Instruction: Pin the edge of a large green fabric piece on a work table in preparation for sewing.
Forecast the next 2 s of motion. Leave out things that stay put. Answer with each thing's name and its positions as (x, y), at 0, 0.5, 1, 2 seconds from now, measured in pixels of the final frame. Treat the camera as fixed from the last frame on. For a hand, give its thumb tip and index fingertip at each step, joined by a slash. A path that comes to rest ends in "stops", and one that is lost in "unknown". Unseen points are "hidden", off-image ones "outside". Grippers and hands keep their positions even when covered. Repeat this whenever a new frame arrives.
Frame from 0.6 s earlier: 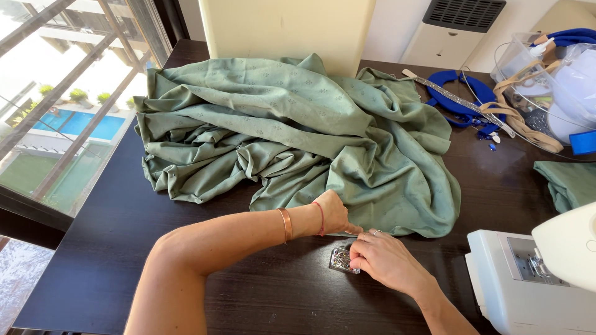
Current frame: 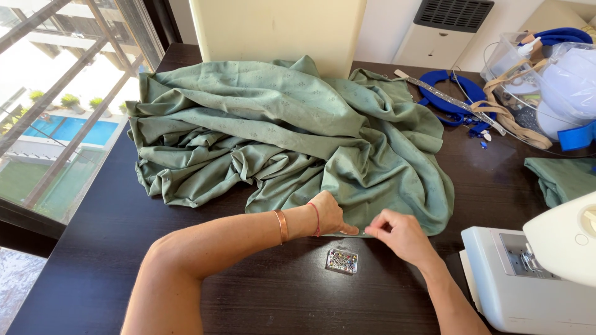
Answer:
left hand: (333, 220)/(354, 232) (332, 221)/(354, 233) (327, 225)/(346, 234) (330, 236)/(350, 236)
right hand: (367, 234)/(374, 230) (361, 223)/(361, 219) (364, 235)/(366, 230) (360, 239)/(364, 234)

